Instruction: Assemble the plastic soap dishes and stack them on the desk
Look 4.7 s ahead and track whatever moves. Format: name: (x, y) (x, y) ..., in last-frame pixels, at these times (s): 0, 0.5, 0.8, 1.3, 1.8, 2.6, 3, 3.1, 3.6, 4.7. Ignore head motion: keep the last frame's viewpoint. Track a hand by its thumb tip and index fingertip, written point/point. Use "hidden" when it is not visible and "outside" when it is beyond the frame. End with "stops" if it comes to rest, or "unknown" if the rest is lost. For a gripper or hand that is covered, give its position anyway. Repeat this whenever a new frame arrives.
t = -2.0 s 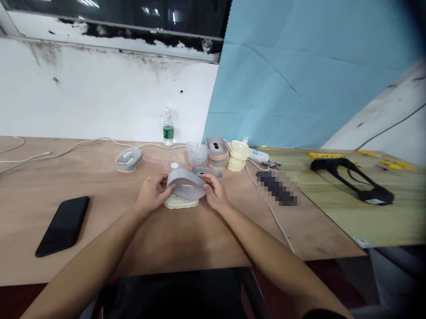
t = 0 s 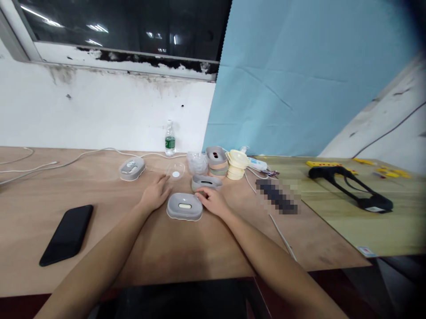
gray soap dish tray: (184, 206) (184, 206) (184, 206) (184, 206) (185, 208) (185, 205) (180, 200) (178, 197) (126, 165) (120, 171)
cream soap dish base: (184, 217) (184, 217) (184, 217) (184, 217) (187, 216) (188, 213) (184, 209) (182, 207) hidden hidden
clear soap dish lid: (175, 172) (166, 179) (167, 174) (184, 191) (184, 202) (185, 199) (180, 195) (177, 192) (126, 160) (119, 165)
left hand: (172, 188)/(171, 178) (166, 186)/(164, 184) (162, 182)/(156, 173) (176, 189)/(173, 180) (180, 198)/(179, 198) (178, 197)/(175, 188) (174, 215)/(176, 185) (171, 211)/(173, 182) (135, 173)/(112, 160) (131, 180)/(101, 167)
right hand: (196, 195)/(195, 193) (196, 196)/(194, 195) (199, 194)/(198, 184) (201, 193)/(204, 203) (195, 209)/(209, 207) (195, 204)/(206, 205) (197, 195)/(198, 198) (197, 196)/(197, 198) (195, 200)/(196, 200) (249, 170)/(257, 165)

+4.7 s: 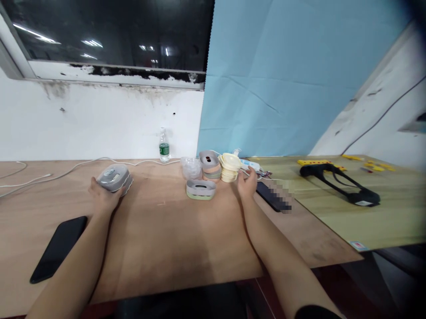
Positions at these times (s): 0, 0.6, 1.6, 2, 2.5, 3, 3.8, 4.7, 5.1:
cream soap dish base: (231, 160) (233, 161) (170, 217) (170, 212) (174, 209) (175, 214) (174, 213) (174, 222) (174, 222)
gray soap dish tray: (201, 187) (201, 187) (201, 187) (198, 187) (200, 185) (198, 187) (182, 191) (176, 204) (175, 209)
left hand: (125, 188)/(94, 177) (126, 181)/(91, 172) (170, 221)/(170, 194) (169, 213)/(168, 204) (171, 223)/(176, 203) (169, 204)/(169, 194) (171, 204)/(170, 186) (164, 199)/(167, 193) (164, 203)/(166, 203)
right hand: (241, 172)/(249, 166) (238, 171)/(242, 167) (190, 201)/(181, 199) (201, 194)/(201, 187) (190, 202)/(181, 199) (194, 196)/(187, 189) (187, 203)/(185, 201) (188, 197)/(185, 191) (203, 186)/(201, 184)

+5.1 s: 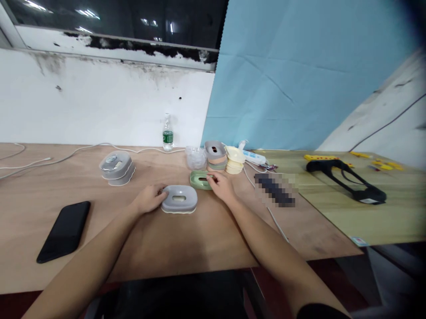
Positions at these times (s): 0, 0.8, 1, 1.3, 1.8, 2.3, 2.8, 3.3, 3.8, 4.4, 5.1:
gray soap dish tray: (179, 198) (181, 199) (181, 198) (181, 198) (181, 201) (181, 202) (178, 200) (178, 200) (178, 200) (179, 199) (161, 180)
clear soap dish lid: (196, 153) (196, 153) (194, 153) (192, 150) (174, 172) (174, 178) (175, 175) (178, 185) (177, 193) (178, 192) (160, 175)
left hand: (168, 192)/(170, 191) (171, 191)/(168, 197) (171, 190)/(168, 197) (172, 190)/(168, 198) (173, 190)/(169, 198) (172, 192)/(169, 198) (166, 182)/(162, 173) (167, 186)/(164, 171) (168, 191)/(170, 184) (170, 189)/(171, 183) (160, 185)/(158, 174)
right hand: (207, 177)/(205, 175) (201, 155)/(200, 148) (197, 153)/(197, 147) (197, 151)/(195, 150) (187, 186)/(183, 183) (185, 188)/(182, 186) (186, 190)/(192, 188) (192, 181)/(198, 191) (189, 194)/(200, 204) (190, 191)/(199, 203) (185, 196)/(185, 190)

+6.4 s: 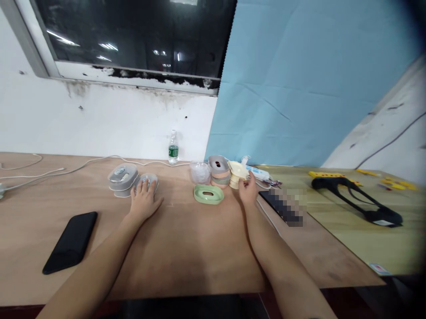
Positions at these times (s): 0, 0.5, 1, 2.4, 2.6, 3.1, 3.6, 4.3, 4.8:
cream soap dish base: (238, 169) (239, 169) hidden (189, 214) (188, 213) (188, 214) (185, 219) stops
green soap dish tray: (208, 194) (208, 194) (208, 194) (208, 194) (205, 193) (213, 196) (198, 190) (183, 212) (189, 212)
left hand: (161, 197)/(154, 182) (162, 198)/(155, 182) (166, 195)/(159, 179) (181, 223)/(179, 211) (181, 222)/(179, 210) (179, 215)/(182, 204) (175, 200)/(175, 190) (179, 205)/(177, 196) (182, 216)/(181, 196)

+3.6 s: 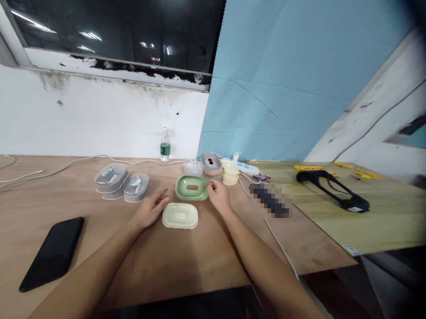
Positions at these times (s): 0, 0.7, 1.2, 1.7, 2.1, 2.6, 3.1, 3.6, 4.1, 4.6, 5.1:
green soap dish tray: (192, 188) (178, 212) (183, 211) (181, 210) (180, 209) (180, 208) (180, 208) (183, 208) (182, 207) (180, 205) (143, 179)
clear soap dish lid: (193, 166) (193, 166) (193, 166) (193, 166) (190, 167) (178, 193) (179, 199) (182, 201) (182, 201) (180, 200) (145, 172)
left hand: (169, 199)/(169, 189) (173, 205)/(171, 195) (177, 215)/(175, 195) (176, 211)/(173, 196) (175, 210)/(172, 196) (166, 198)/(162, 180) (167, 196)/(167, 187) (176, 219)/(174, 194) (176, 219)/(174, 193) (173, 219)/(173, 190) (147, 189)/(133, 170)
right hand: (208, 185)/(204, 184) (185, 212)/(184, 193) (188, 206)/(186, 190) (195, 181)/(194, 172) (191, 168)/(189, 165) (191, 198)/(191, 191) (189, 193)/(200, 203) (190, 194)/(200, 206) (191, 195)/(199, 206) (192, 194)/(198, 205) (193, 192)/(197, 202)

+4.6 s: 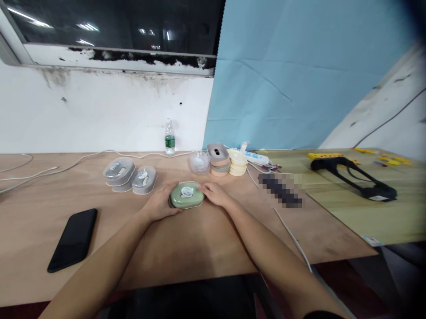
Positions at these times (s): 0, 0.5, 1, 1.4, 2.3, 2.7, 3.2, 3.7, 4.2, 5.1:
green soap dish tray: (186, 197) (150, 172) (148, 173) (144, 172) stops
clear soap dish lid: (187, 191) (150, 165) (147, 167) (143, 166) stops
cream soap dish base: (238, 156) (238, 156) (238, 156) (238, 156) (238, 157) (239, 149) (181, 181) (183, 189) (186, 207) (184, 207)
gray soap dish tray: (218, 152) (218, 152) (218, 152) (218, 152) (218, 152) (218, 152) (218, 152) (218, 152) (218, 153) (202, 161)
left hand: (181, 210)/(180, 182) (154, 181)/(139, 163) (151, 181)/(141, 165) (148, 179)/(144, 169) (176, 196)/(178, 188) (176, 195)/(177, 185) (169, 189)/(165, 175) (171, 189)/(171, 185) (178, 197)/(178, 192) (178, 199)/(174, 183)
right hand: (198, 185)/(205, 196) (200, 184)/(204, 193) (199, 184)/(205, 193) (217, 172)/(215, 176) (239, 167)/(242, 163) (234, 168)/(240, 166) (197, 187)/(195, 184) (199, 183)/(197, 177) (213, 169)/(218, 157) (210, 174)/(212, 173)

